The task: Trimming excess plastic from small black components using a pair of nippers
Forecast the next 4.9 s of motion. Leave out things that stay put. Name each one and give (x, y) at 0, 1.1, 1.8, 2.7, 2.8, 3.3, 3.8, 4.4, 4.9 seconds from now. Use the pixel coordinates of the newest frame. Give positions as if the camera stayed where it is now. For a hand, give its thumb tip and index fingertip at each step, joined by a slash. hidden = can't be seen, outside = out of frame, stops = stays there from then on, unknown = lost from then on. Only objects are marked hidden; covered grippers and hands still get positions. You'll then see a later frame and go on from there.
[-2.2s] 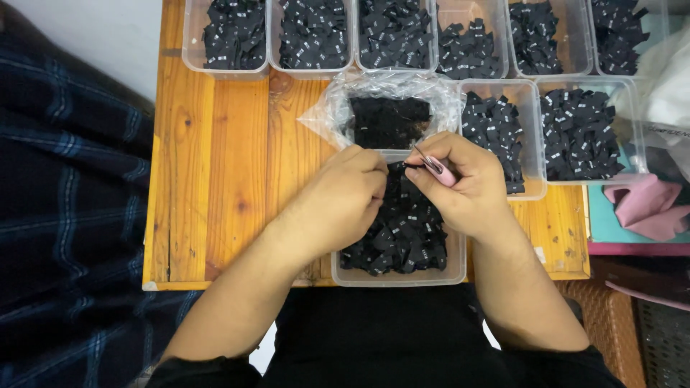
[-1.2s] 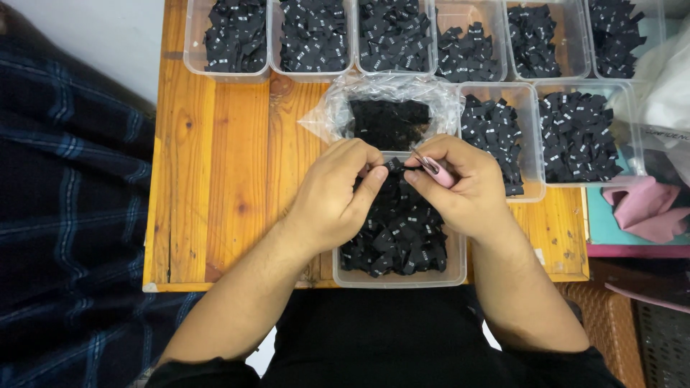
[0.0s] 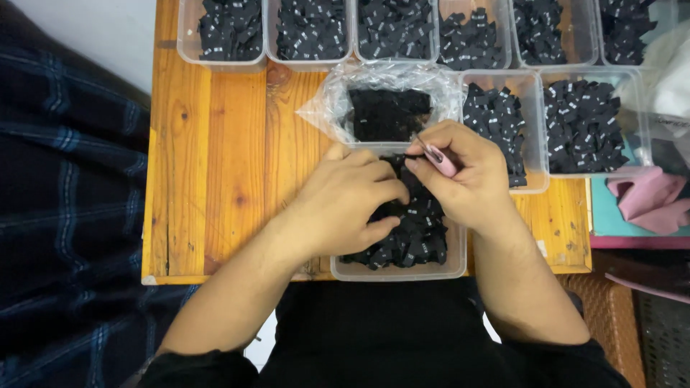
pink-handled nippers: (437, 157) (439, 156) (436, 163) (448, 172) (437, 161) (444, 158) (450, 150) stops
small black label: hidden hidden (382, 168) (390, 157) (395, 161) (398, 162) (403, 161) (409, 157) (409, 156)
left hand: (398, 220)/(401, 198) (415, 238)/(408, 239) (376, 173)/(367, 166) (382, 164)/(383, 157) (385, 168)/(389, 162) (371, 171)/(388, 158) (378, 173)/(392, 163) (409, 230)/(431, 214) (415, 224)/(412, 219)
right hand: (409, 161)/(414, 154) (410, 157)/(416, 154) (404, 166)/(409, 159) (408, 196)/(408, 160) (400, 182)/(401, 149) (409, 171)/(411, 159) (415, 163)/(420, 152) stops

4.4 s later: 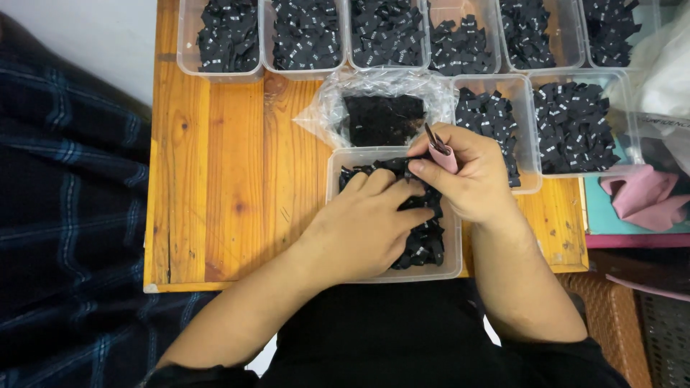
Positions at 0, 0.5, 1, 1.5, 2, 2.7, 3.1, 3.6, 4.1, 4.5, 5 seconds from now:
pink-handled nippers: (442, 153) (442, 153) (441, 151) (442, 150) (441, 151) (434, 180) (422, 173) (420, 174) (426, 169) (425, 175) (420, 173)
small black label: hidden hidden (399, 204) (402, 210) (395, 199) (379, 177) (386, 179) stops
left hand: (406, 232)/(427, 217) (412, 226)/(409, 222) (402, 208)/(397, 202) (403, 201)/(401, 207) (398, 198)/(394, 197) (376, 181)/(373, 162) (383, 186)/(382, 166) (382, 187)/(384, 163) (373, 182)/(373, 173) (375, 180)/(375, 172) (383, 186)/(384, 164)
right hand: (409, 164)/(416, 155) (410, 164)/(414, 155) (407, 163)/(414, 154) (409, 164)/(415, 154) (409, 163)/(416, 153) (401, 197)/(406, 188) (394, 185)/(398, 178) (392, 185)/(393, 175) (399, 182)/(404, 174) (397, 189)/(403, 180) (394, 184)/(399, 177)

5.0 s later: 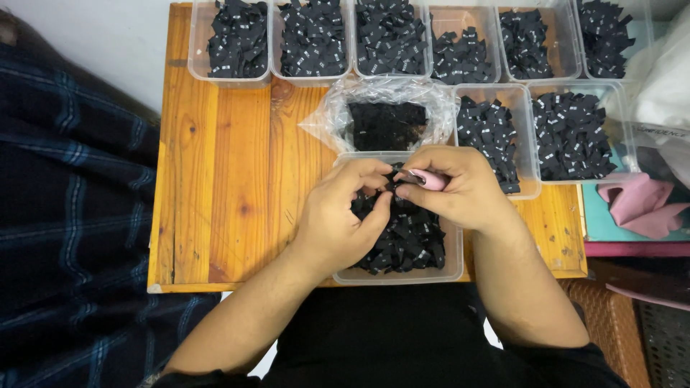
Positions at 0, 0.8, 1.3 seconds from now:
left hand: (389, 191)/(391, 169) (388, 193)/(389, 159) (401, 230)/(406, 211)

